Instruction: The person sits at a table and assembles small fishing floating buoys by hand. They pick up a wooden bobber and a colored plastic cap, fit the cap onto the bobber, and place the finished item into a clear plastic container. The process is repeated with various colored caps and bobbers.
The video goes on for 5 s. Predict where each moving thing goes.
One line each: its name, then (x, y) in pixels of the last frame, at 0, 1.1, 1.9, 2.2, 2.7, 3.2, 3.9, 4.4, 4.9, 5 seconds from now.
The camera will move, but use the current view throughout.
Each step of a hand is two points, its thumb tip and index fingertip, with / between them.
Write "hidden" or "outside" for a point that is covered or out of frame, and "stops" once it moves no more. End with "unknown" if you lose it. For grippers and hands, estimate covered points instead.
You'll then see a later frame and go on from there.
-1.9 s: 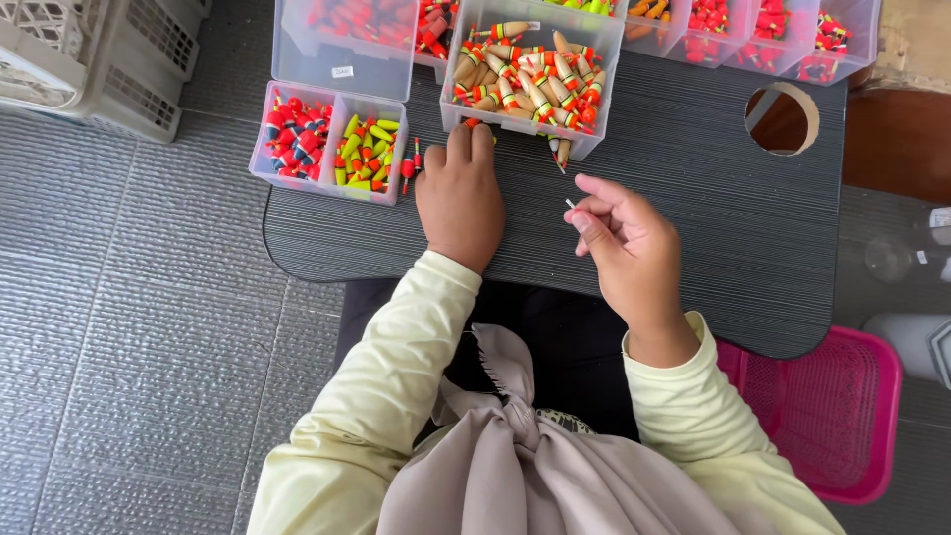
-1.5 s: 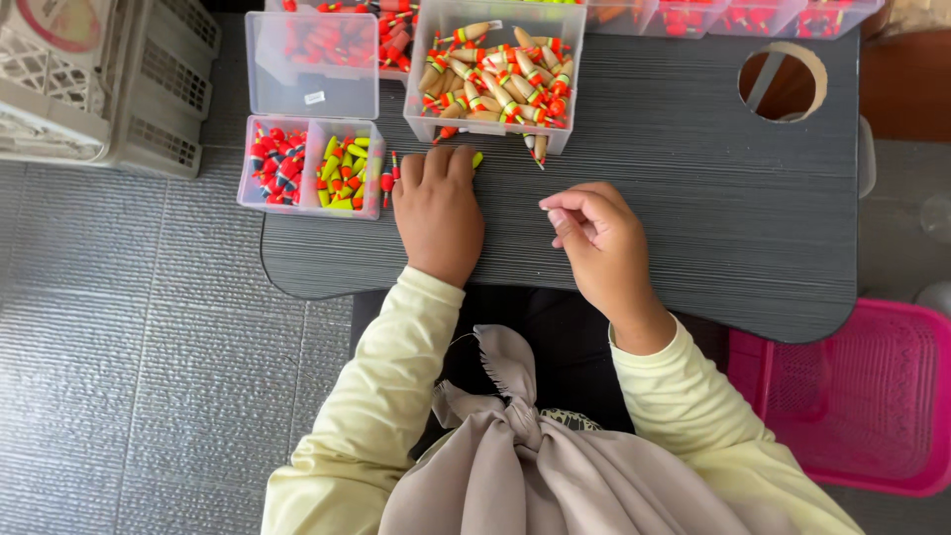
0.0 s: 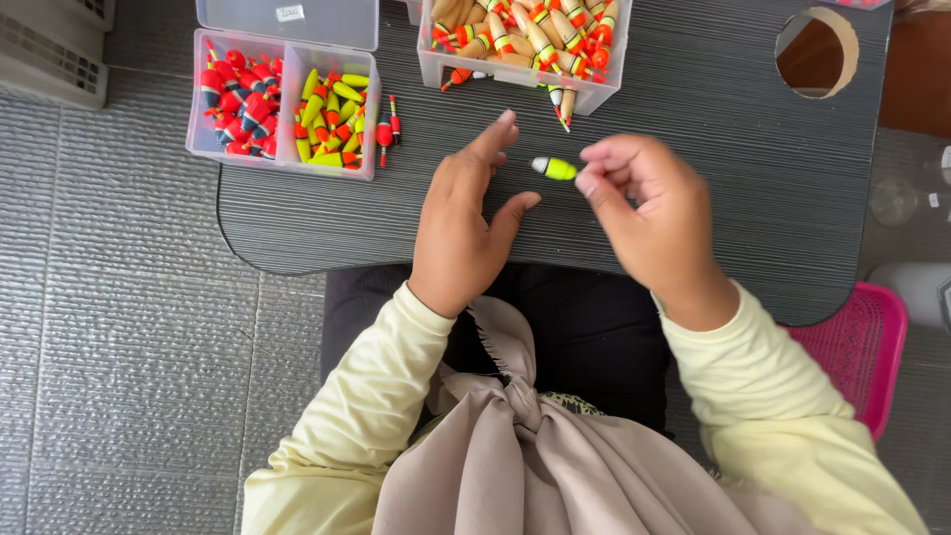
red and black float: (383, 138) (383, 138) (487, 162) (488, 167) (446, 176) (250, 113) hidden hidden hidden hidden
slim red and black float: (394, 120) (394, 120) (394, 120) (394, 120) (394, 120) (394, 120) (444, 133) (448, 146) hidden hidden
left hand: (531, 192)/(508, 121) (500, 281)/(483, 286) (451, 165)/(434, 135) (485, 170)/(473, 164) (442, 176)/(418, 167) (253, 114)/(239, 96) (444, 138)/(456, 118) (451, 144)/(450, 136) (470, 148)/(449, 110) (473, 148)/(454, 112)
right hand: (585, 170)/(588, 147) (386, 174)/(376, 102) (491, 157)/(486, 148) (502, 155)/(501, 155) (490, 151)/(485, 140) (470, 143)/(460, 109) (470, 111)/(459, 110) (463, 124)/(467, 137) outside outside

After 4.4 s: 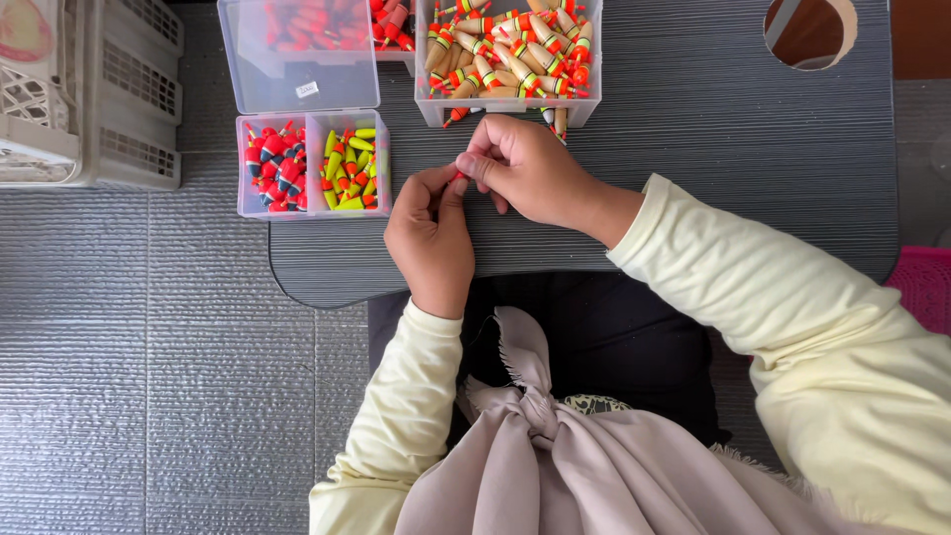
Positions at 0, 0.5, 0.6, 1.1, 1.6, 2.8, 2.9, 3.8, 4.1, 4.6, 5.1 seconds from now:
wooden bobber with orange cap: (560, 122) (560, 122) (560, 122) (560, 122) (560, 122) (560, 122) (560, 122) (558, 186) (534, 202) (541, 205) (546, 211)
orange-tipped float stem: hidden hidden hidden hidden hidden (558, 171) (558, 171) (598, 191) (586, 196) (568, 203) (561, 206)
left hand: (455, 176)/(453, 170) (472, 177)/(447, 148) (474, 177)/(452, 149) (469, 177)/(457, 156) (471, 182)/(464, 160) (490, 186)/(479, 162) (503, 185)/(491, 156) (560, 190)/(557, 172) (547, 207)/(538, 192) (543, 207)/(539, 206) (550, 210)/(542, 212)
right hand: (463, 157)/(469, 168) outside outside (649, 32)/(647, 31) (575, 143)/(527, 116) (559, 212)/(546, 192) (572, 180)/(562, 156) (608, 196)/(601, 182) (579, 198)/(571, 191) (579, 198)/(575, 194) (564, 199)/(561, 201)

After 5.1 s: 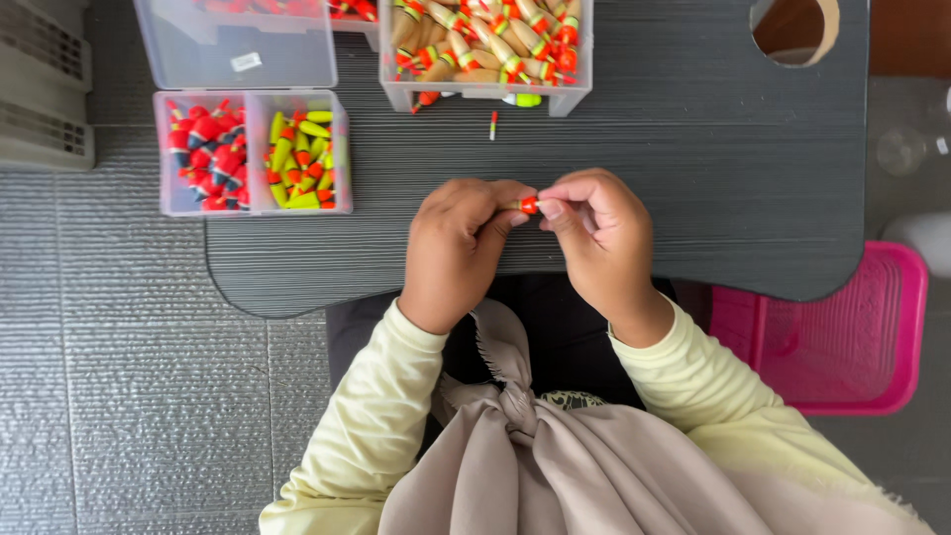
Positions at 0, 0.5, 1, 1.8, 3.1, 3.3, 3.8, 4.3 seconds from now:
wooden bobber with orange cap: (523, 205) (488, 207) (507, 201) (545, 132) hidden hidden hidden hidden
red, green and white float stem: (493, 125) (493, 125) (493, 125) (493, 125) (493, 125) (493, 125) (528, 145) (566, 166)
yellow bobber with white tip: (523, 100) (523, 100) (523, 100) (523, 100) (497, 133) (480, 117) (498, 111) (488, 118)
left hand: (530, 207)/(521, 210) (544, 201)/(529, 191) (527, 200)/(518, 195) (488, 193)/(418, 133) (408, 198)/(395, 161) (416, 195)/(406, 160) (484, 157)/(480, 110) (494, 132)/(506, 120)
right hand: (545, 195)/(541, 197) (553, 191)/(553, 181) (550, 188)/(546, 182) (568, 130)/(560, 130) (500, 146)/(520, 116) (513, 139)/(513, 138) (508, 143)/(515, 150) (583, 173)/(568, 161)

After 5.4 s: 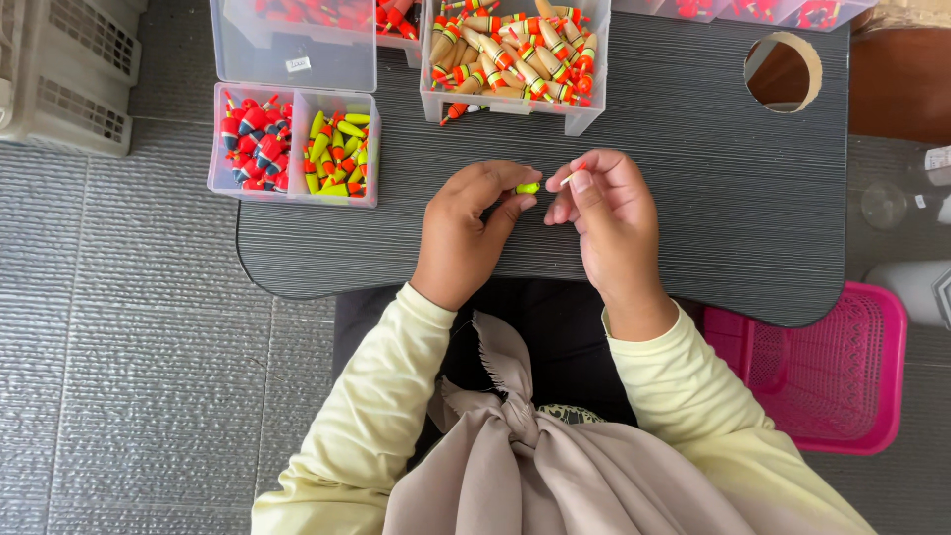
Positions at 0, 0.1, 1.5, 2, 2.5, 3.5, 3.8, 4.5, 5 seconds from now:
red, green and white float stem: (569, 177) (568, 174) (545, 183) (550, 188) (544, 198) hidden hidden hidden hidden
clear plastic bin of wooden bobbers: (514, 55) (514, 55) (514, 55) (514, 55) (514, 55) (514, 55) (521, 42) (529, 22) (517, 36)
left hand: (537, 193)/(538, 176) (536, 193)/(539, 175) (515, 195)/(505, 180) (518, 198)/(506, 187) (516, 200)/(509, 189) (484, 167)/(489, 143) (451, 100)/(460, 97) (461, 74)/(459, 80) (476, 88)/(474, 83)
right hand: (577, 178)/(571, 171) (576, 175)/(573, 169) (549, 178)/(548, 172) (549, 187)/(549, 180) (535, 197)/(532, 197) unknown

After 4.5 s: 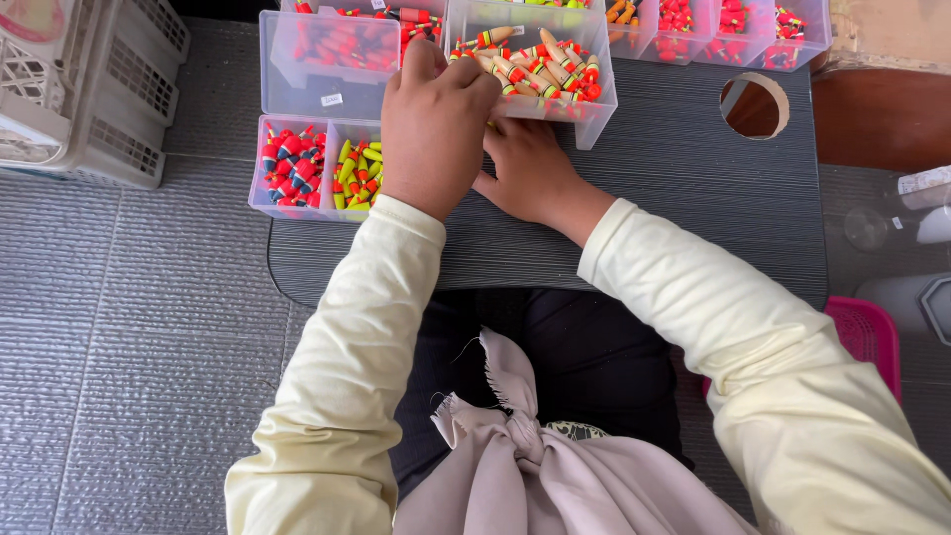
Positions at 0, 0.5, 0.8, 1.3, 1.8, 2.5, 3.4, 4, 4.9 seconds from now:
orange and black float: (462, 140) (462, 140) (462, 140) (519, 217) (533, 209) (522, 195) hidden hidden hidden
clear plastic bin of wooden bobbers: (529, 67) (517, 79) (513, 88) (521, 93) stops
yellow bobber with white tip: hidden hidden hidden (553, 208) hidden hidden (598, 185) (616, 185) hidden
left hand: (473, 109)/(472, 113) (486, 120)/(484, 116) (482, 142)/(487, 133) (507, 215)/(510, 208) (512, 211)/(510, 209) (491, 202)/(489, 191) (479, 200)/(479, 191) (484, 198)/(484, 194) (491, 199)/(492, 191)
right hand: (464, 170)/(470, 128) (486, 210)/(493, 192) (514, 245)/(519, 192) (563, 205)/(535, 186) (524, 214)/(523, 198) (512, 197)/(512, 179) unknown

